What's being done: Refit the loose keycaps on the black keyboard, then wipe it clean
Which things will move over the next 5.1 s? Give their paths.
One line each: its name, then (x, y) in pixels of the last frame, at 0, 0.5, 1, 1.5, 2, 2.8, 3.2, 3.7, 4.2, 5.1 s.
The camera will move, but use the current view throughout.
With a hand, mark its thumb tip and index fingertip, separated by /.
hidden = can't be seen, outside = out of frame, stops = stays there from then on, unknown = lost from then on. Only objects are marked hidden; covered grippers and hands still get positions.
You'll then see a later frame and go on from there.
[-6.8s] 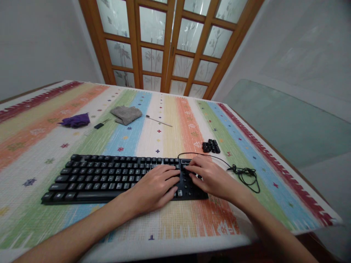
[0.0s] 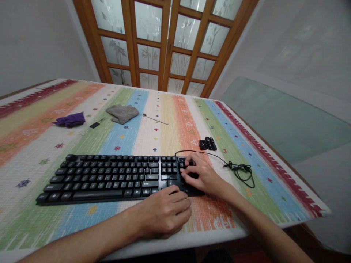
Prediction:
small black keycap: hidden hidden (207, 138) (206, 137) (199, 146) (193, 167) (192, 165) (195, 165) stops
long black keycap: hidden hidden hidden hidden hidden hidden hidden hidden (212, 140) (200, 170)
left hand: (186, 216)/(188, 217) (184, 202)/(187, 181) (183, 206)/(188, 185) stops
right hand: (183, 173)/(184, 179) (206, 146)/(203, 147) (210, 141)/(207, 142) (209, 137)/(206, 138) (201, 147)/(200, 146) (196, 174)/(194, 178) (195, 174)/(194, 176) (202, 157)/(201, 160) (210, 138)/(212, 141) (199, 170)/(198, 167)

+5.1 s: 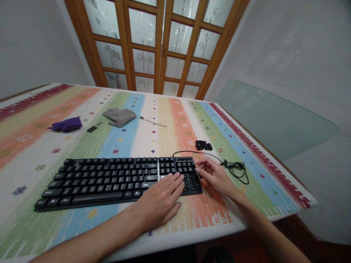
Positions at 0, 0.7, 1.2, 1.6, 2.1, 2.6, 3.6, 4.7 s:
long black keycap: hidden hidden hidden hidden hidden (209, 146) (212, 144) (199, 186)
right hand: (196, 169)/(196, 166) (195, 169)/(195, 170) (194, 169)/(194, 174) (194, 171)/(195, 176) (196, 175)/(195, 170) (195, 176)/(196, 171) (211, 149)/(210, 144) (203, 193)/(196, 181)

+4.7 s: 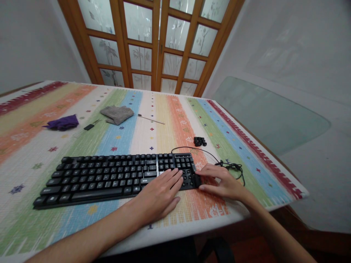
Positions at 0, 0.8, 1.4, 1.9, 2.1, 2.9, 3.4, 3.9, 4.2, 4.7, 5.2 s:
right hand: (201, 187)/(195, 176) (201, 183)/(195, 176) (204, 187)/(204, 190) (197, 178)/(203, 187) (195, 177)/(204, 187) (192, 180)/(207, 183) (192, 180)/(205, 182) (192, 171)/(206, 180) (192, 168)/(205, 177) (195, 166)/(206, 177) (194, 166)/(203, 178)

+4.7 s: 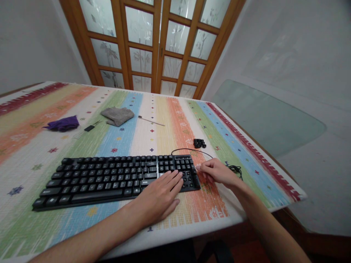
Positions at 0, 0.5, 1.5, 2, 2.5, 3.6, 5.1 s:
left hand: (180, 202)/(185, 183) (180, 202)/(184, 183) (168, 188)/(182, 177) (169, 188)/(182, 178) (169, 189)/(181, 180) stops
right hand: (195, 168)/(206, 178) (194, 167)/(203, 180) (196, 174)/(204, 182) (192, 166)/(202, 173) (189, 164)/(195, 169) (191, 171)/(199, 176) (191, 175)/(193, 177)

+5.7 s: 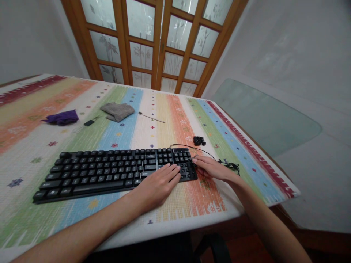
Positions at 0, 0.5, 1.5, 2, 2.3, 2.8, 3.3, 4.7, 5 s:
long black keycap: (198, 158) (198, 158) (198, 158) (198, 158) (198, 159) (195, 171) stops
right hand: (191, 159)/(193, 168) (188, 159)/(195, 166) (191, 158)/(198, 165) (198, 155)/(200, 156) (197, 160)/(198, 163) (194, 172)/(195, 171) (193, 170)/(194, 169) (189, 172)/(195, 178) (198, 167)/(196, 166)

